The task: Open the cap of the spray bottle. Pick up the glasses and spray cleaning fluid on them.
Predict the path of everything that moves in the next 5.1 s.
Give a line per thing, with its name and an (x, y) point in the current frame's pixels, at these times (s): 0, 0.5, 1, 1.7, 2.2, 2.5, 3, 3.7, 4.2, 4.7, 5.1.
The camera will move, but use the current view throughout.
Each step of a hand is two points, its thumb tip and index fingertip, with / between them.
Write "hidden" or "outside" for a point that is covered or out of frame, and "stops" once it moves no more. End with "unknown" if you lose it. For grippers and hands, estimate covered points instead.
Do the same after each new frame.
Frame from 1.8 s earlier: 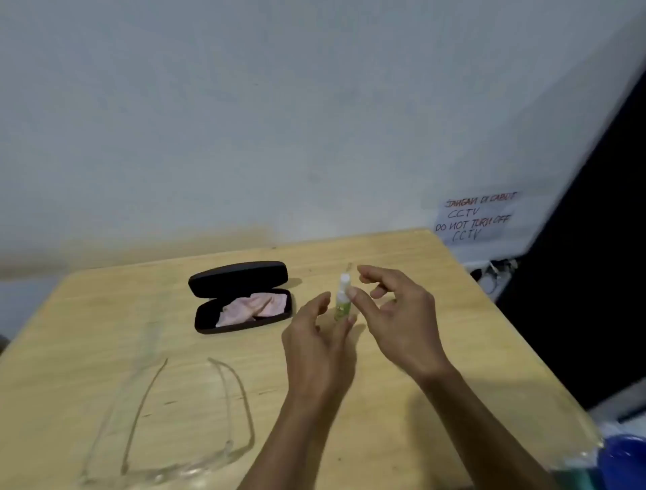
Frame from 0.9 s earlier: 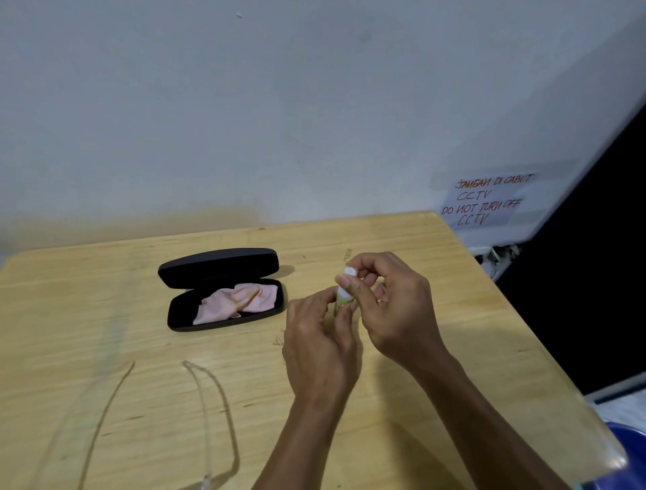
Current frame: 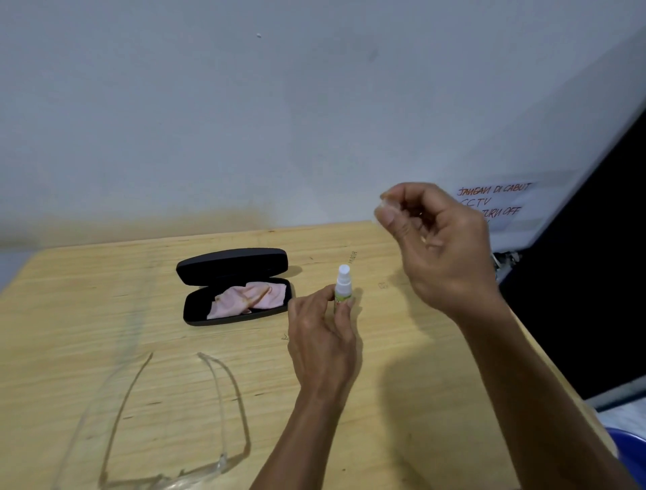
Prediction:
small spray bottle with green label: (343, 291) (349, 305) (352, 321) (362, 349) (326, 407) (308, 426) (321, 451) (286, 479) (248, 456) (228, 472) (244, 434)
small clear bottle cap: (389, 205) (410, 315) hidden hidden hidden (403, 355) stops
clear-framed glasses: (151, 475) (151, 475) (151, 475) (151, 475) (151, 475) (169, 464) (185, 452) (164, 400) (180, 382) (175, 376) (181, 377)
left hand: (345, 298)/(343, 284) (355, 314)/(346, 297) (359, 331)/(351, 314) (369, 361)/(362, 334) outside/(129, 457) outside/(140, 489) outside (121, 444)/(133, 433) (131, 416)/(147, 413) (126, 403)/(131, 406) (132, 405)/(143, 407)
right hand: (382, 208)/(385, 198) (408, 314)/(412, 305) (407, 334)/(417, 314) (361, 341)/(373, 313) (340, 371)/(346, 348) (324, 378)/(314, 357) (310, 390)/(289, 374) (280, 421)/(268, 382) (215, 420)/(210, 353) (198, 422)/(187, 362) (214, 392)/(209, 336)

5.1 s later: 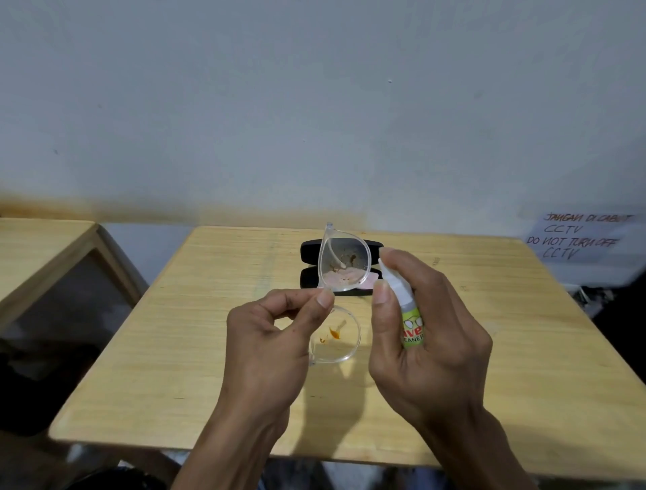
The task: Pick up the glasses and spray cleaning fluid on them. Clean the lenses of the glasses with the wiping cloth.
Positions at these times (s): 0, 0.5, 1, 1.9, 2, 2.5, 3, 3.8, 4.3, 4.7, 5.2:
small spray bottle with green label: (407, 311) (385, 363) (394, 360) (401, 327) (398, 327) (389, 318) (380, 287) (424, 299) (458, 283) (462, 283) (463, 281)
clear-framed glasses: (336, 299) (314, 261) (323, 262) (329, 253) (327, 254) (324, 258) (326, 276) (311, 283) (304, 292) (308, 292) (311, 292)
left hand: (334, 291)/(333, 298) (309, 260)/(311, 261) (320, 256)/(320, 264) (320, 249)/(325, 254) (318, 250)/(323, 254) (315, 255)/(318, 255) (317, 273)/(320, 271) (305, 278)/(302, 280) (296, 290)/(293, 293) (299, 289)/(297, 295) (305, 287)/(302, 294)
right hand: (390, 285)/(390, 254) (363, 331)/(356, 298) (368, 327)/(368, 298) (391, 288)/(373, 273) (385, 289)/(368, 273) (378, 281)/(368, 268) (368, 246)/(364, 241) (420, 273)/(424, 254) (461, 267)/(468, 260) (464, 269)/(477, 261) (376, 273)/(376, 263)

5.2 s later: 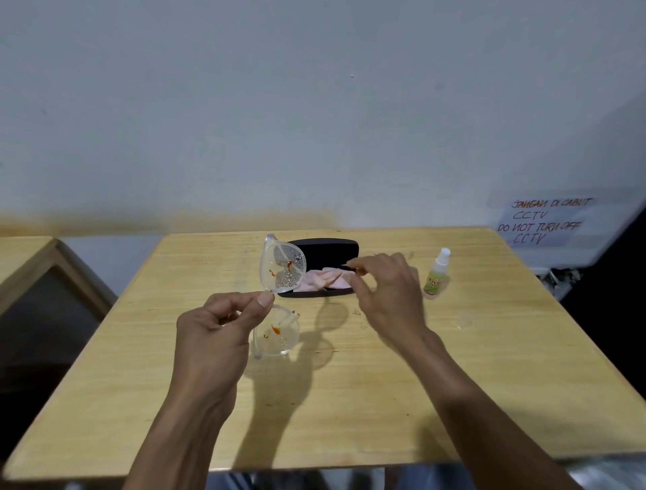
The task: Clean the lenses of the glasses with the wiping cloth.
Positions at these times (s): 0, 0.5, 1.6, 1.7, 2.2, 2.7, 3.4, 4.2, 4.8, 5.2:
clear-framed glasses: (278, 300) (265, 297) (299, 294) (301, 296) (308, 301) (312, 304) stops
pink wiping cloth: (325, 280) (310, 275) (310, 279) (312, 281) (322, 284) (330, 289) (328, 290) (327, 301) (330, 298) (326, 285)
left hand: (272, 296)/(272, 301) (258, 295)/(260, 305) (293, 286)/(291, 298) (295, 287)/(293, 300) (304, 294)/(303, 302) (308, 299)/(308, 308) (311, 300)/(311, 310) stops
right hand: (350, 273)/(350, 263) (318, 275)/(318, 275) (308, 262)/(301, 264) (312, 269)/(304, 264) (325, 268)/(315, 262) (325, 269)/(328, 265) (326, 279)/(326, 262) (321, 286)/(323, 276) (323, 270)/(338, 284) (325, 257)/(349, 288)

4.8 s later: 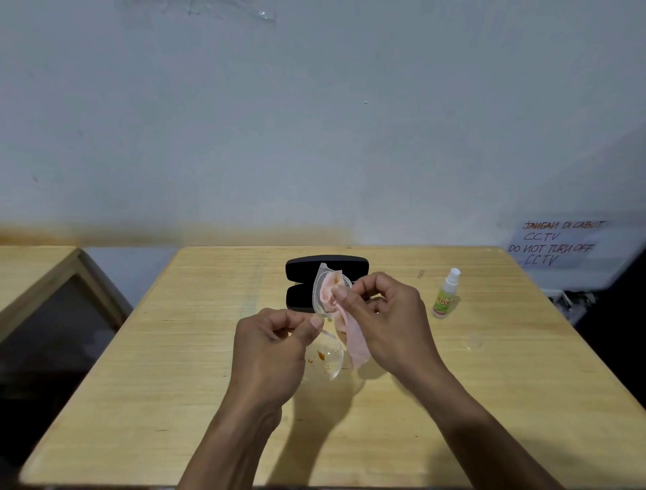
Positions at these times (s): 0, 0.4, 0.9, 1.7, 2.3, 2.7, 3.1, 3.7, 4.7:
pink wiping cloth: (343, 315) (339, 303) (325, 297) (325, 298) (325, 290) (326, 290) (322, 287) (322, 286) (323, 280)
left hand: (322, 316)/(322, 328) (323, 315)/(324, 330) (325, 318)/(324, 331) (326, 316)/(323, 331) (330, 311)/(323, 326) (321, 305)/(312, 320) (325, 304)/(316, 317) (330, 311)/(325, 325) (323, 297)/(318, 317)
right hand: (335, 287)/(349, 301) (337, 274)/(360, 306) (335, 292)/(333, 285) (332, 287)/(337, 282) (332, 283)/(342, 281) (342, 290)/(346, 290) (333, 293)/(329, 277) (328, 283)/(333, 276) (321, 294)/(330, 289)

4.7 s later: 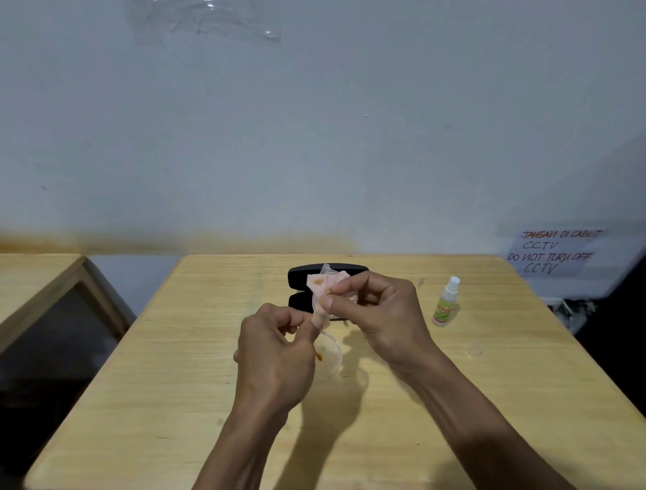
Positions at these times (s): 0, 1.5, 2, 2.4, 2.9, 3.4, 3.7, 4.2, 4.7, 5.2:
clear-framed glasses: (326, 324) (328, 326) (329, 323) (329, 317) (342, 323) (336, 326) (326, 322) (304, 297) stops
pink wiping cloth: (326, 288) (328, 290) (324, 286) (333, 288) (332, 279) (333, 289) (337, 295) (318, 318) (316, 323) (311, 327)
left hand: (326, 305)/(321, 325) (324, 313)/(317, 328) (327, 311)/(320, 328) (325, 301)/(322, 319) (336, 313)/(327, 332) (332, 312)/(327, 332) (325, 306)/(320, 327) (296, 294)/(299, 306) (296, 295)/(300, 305) (303, 292)/(299, 308)
right hand: (323, 302)/(332, 296) (321, 312)/(343, 296) (326, 290)/(353, 289) (322, 309)/(370, 287) (333, 283)/(369, 275) (337, 288)/(338, 271) (346, 282)/(347, 274) (329, 323)/(323, 325) (312, 330)/(319, 317) (315, 322)/(317, 310)

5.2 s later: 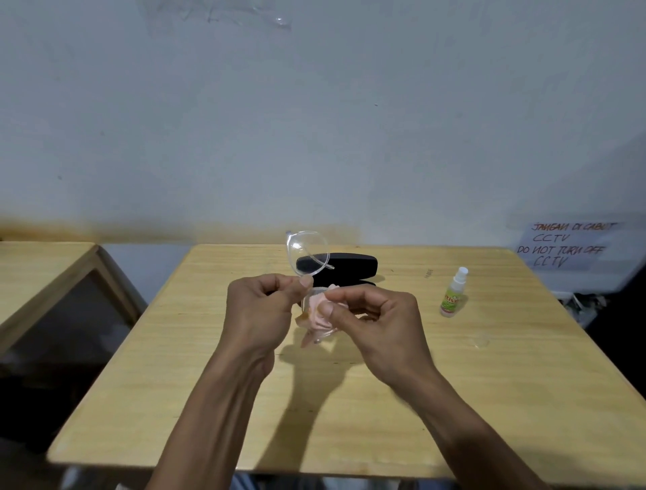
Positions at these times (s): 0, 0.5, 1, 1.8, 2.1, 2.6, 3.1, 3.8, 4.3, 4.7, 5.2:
clear-framed glasses: (312, 281) (312, 273) (323, 271) (316, 266) (327, 264) (325, 262) (321, 261) (316, 254) (316, 260) stops
pink wiping cloth: (320, 312) (319, 306) (331, 290) (323, 297) (333, 288) (332, 290) (329, 288) (334, 294) stops
left hand: (312, 278)/(308, 294) (308, 269)/(302, 283) (322, 274)/(324, 283) (312, 262)/(311, 280) (322, 264)/(320, 279) (324, 264)/(324, 276) (316, 265)/(317, 277) (315, 251)/(313, 263) (314, 257)/(312, 273) stops
right hand: (324, 307)/(326, 295) (321, 314)/(327, 309) (322, 295)/(333, 293) (319, 303)/(330, 301) (322, 297)/(324, 288) (335, 287)/(335, 279) (329, 296)/(335, 291) (320, 309)/(346, 314) (316, 289)/(356, 291) (328, 299)/(328, 283) (341, 291)/(347, 278)

